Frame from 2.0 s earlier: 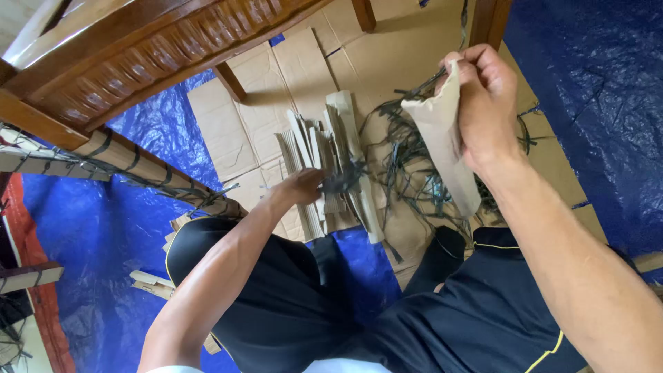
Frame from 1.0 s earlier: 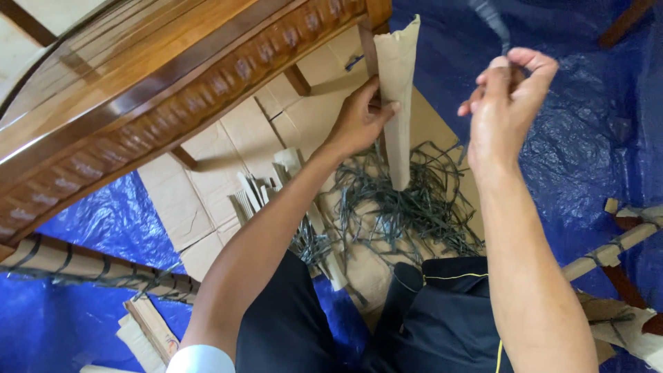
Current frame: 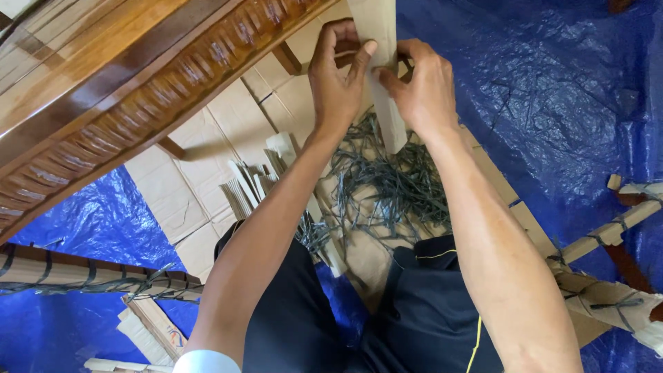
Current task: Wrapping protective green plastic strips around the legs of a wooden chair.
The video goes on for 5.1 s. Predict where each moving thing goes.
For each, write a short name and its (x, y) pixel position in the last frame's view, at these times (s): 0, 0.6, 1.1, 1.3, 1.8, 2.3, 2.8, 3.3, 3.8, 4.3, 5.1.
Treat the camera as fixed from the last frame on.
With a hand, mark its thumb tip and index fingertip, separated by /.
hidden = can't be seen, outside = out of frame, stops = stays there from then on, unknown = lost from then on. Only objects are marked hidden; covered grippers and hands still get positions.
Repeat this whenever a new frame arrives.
folded cardboard sleeve: (380, 67) (380, 62) (383, 66) (384, 73) (381, 83) (382, 87) (377, 84) (375, 92) (377, 99) stops
green plastic strip: (404, 64) (397, 76) (402, 66) (398, 122) (390, 125) (387, 60) (360, 43) (362, 47) (355, 46) (356, 49) (363, 43)
left hand: (374, 41)/(358, 28) (383, 57)/(352, 23) (377, 56)/(349, 15) (374, 66)/(351, 14) (347, 22)/(364, 30) (354, 22)/(355, 16) (355, 46)/(354, 45) (352, 63)/(354, 53) (351, 73)/(349, 59) (353, 66)/(352, 49) (356, 62)/(349, 23)
right hand: (378, 74)/(394, 50) (381, 75)/(397, 66) (390, 61)/(393, 27) (373, 32)/outside (363, 34)/(371, 2) (371, 48)/(373, 13) (364, 33)/(398, 22) (373, 36)/(389, 32) (370, 48)/(365, 43) (365, 56)/(352, 41) (371, 57)/(362, 50)

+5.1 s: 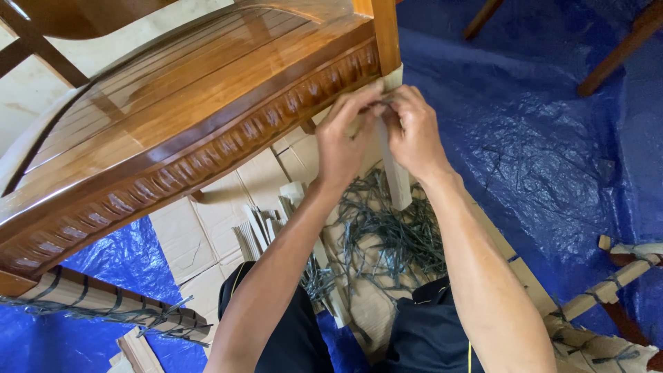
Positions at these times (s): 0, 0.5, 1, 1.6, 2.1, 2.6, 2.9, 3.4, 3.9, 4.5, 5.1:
green plastic strip: (383, 99) (377, 98) (388, 108) (375, 99) (392, 98) (392, 94) (390, 94) (383, 96) (391, 97) (403, 93) (395, 93)
left hand: (377, 113)/(375, 85) (371, 111)/(373, 91) (378, 105)/(376, 101) (377, 101)/(379, 112) (354, 94)/(349, 86) (354, 96)/(352, 88) (352, 97)/(350, 93) (363, 113)/(362, 107) (386, 115)/(390, 104) (383, 108)/(391, 80) (386, 105)/(385, 93)
right hand: (389, 110)/(381, 104) (383, 98)/(380, 99) (391, 104)/(386, 96) (393, 111)/(388, 105) (421, 90)/(422, 98) (406, 96)/(405, 96) (404, 98)/(403, 88) (403, 95)/(402, 92) (398, 95)/(398, 86) (399, 94)/(392, 89) (394, 91)/(401, 93)

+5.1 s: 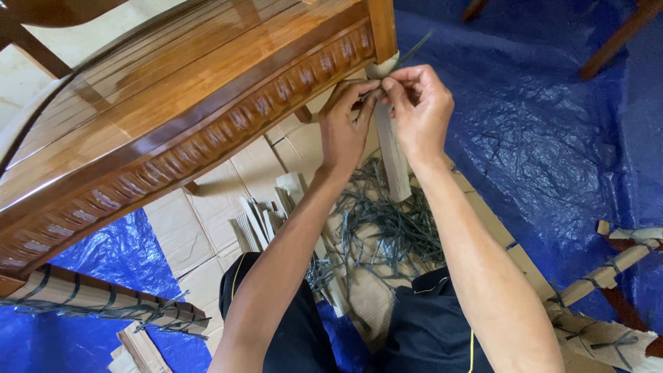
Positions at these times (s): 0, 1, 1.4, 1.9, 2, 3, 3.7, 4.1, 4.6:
green plastic strip: (385, 81) (380, 79) (378, 79) (383, 84) (383, 83) (383, 79) (385, 82) (373, 88) (373, 88)
left hand: (376, 94)/(375, 80) (374, 91)/(371, 81) (375, 94)/(371, 84) (375, 94)/(372, 83) (376, 95)/(374, 83) (379, 99)/(376, 80) (362, 91)/(361, 89) (341, 124)/(336, 118) (319, 258)/(310, 244)
right hand: (385, 79)/(392, 80) (388, 89)/(390, 80) (388, 86)/(389, 79) (393, 87)/(395, 85) (392, 88)/(391, 88) (390, 81)/(392, 78) (411, 75)/(413, 80) (423, 94)/(434, 105) (398, 160)/(406, 153)

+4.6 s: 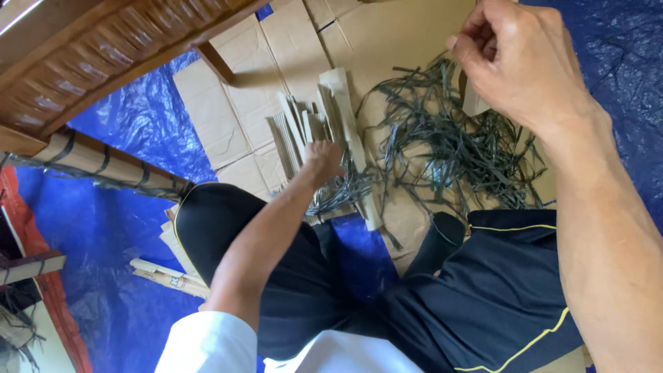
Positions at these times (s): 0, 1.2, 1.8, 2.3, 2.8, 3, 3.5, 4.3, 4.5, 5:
bundle of green plastic strips: (340, 191) (370, 130) (406, 146) (372, 106) (344, 147) (344, 159) stops
green plastic strip: hidden hidden (384, 83) (402, 107) outside outside outside outside outside outside
left hand: (343, 174)/(336, 159) (363, 74)/(367, 75) (390, 111)/(396, 112) (366, 85)/(368, 94) (337, 103)/(310, 111) (379, 32)/outside outside (439, 33)/(443, 26) (443, 38)/(449, 28) outside
right hand: (453, 39)/(467, 30) (384, 89)/(371, 108) (381, 100)/(374, 126) (401, 133)/(387, 154) outside outside outside outside outside (460, 0)/outside

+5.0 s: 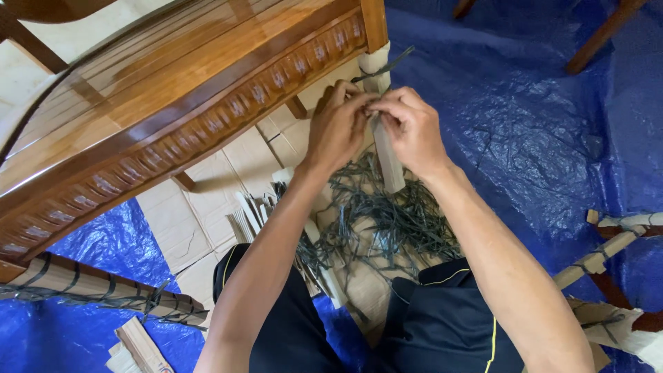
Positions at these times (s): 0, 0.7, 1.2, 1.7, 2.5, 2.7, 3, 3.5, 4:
green plastic strip: (371, 106) (374, 102) (384, 91) (380, 96) (378, 96) (378, 96) (379, 93) (385, 106) (386, 90)
left hand: (358, 110)/(372, 93) (369, 99)/(373, 101) (344, 87)/(342, 87) (334, 98)/(340, 100) (333, 99)/(339, 101) (334, 100)/(338, 102) (334, 99)/(342, 103) (379, 113)/(381, 107) (369, 105)/(377, 81)
right hand: (383, 115)/(369, 110) (382, 109)/(381, 109) (420, 81)/(416, 92) (395, 100)/(398, 89) (397, 110)/(418, 121) (389, 110)/(390, 112) (393, 92)/(391, 97) (387, 102)/(384, 91) (384, 96)/(383, 97)

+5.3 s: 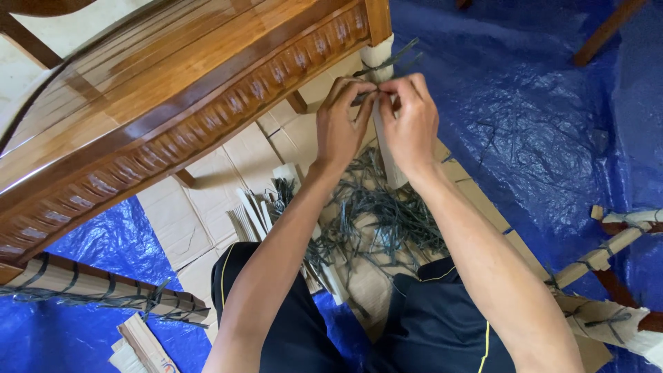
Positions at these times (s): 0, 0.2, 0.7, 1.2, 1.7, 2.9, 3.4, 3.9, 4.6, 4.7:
bundle of green plastic strips: (319, 245) (319, 245) (319, 245) (319, 245) (319, 245) (332, 186) (345, 194) (362, 195) (318, 217) (315, 223)
green plastic strip: (378, 90) (374, 89) (374, 84) (380, 91) (416, 86) stops
green plastic strip: hidden hidden hidden hidden hidden hidden (370, 148) (384, 141) (493, 121) (488, 131)
left hand: (371, 94)/(371, 86) (369, 97)/(357, 81) (373, 99)/(371, 92) (360, 95)/(354, 94) (325, 135)/(315, 128) (316, 195)/(315, 170) (329, 211)/(331, 183) (344, 201)/(344, 184) (315, 205)/(307, 193) (310, 203)/(292, 188)
right hand: (383, 96)/(385, 88) (388, 95)/(385, 92) (381, 89)/(381, 96) (406, 81)/(404, 90) (447, 66)/(454, 77) (386, 152)/(385, 152) (379, 153)/(368, 148) (389, 135)/(380, 142) (565, 55)/(542, 61) (511, 78)/(502, 73)

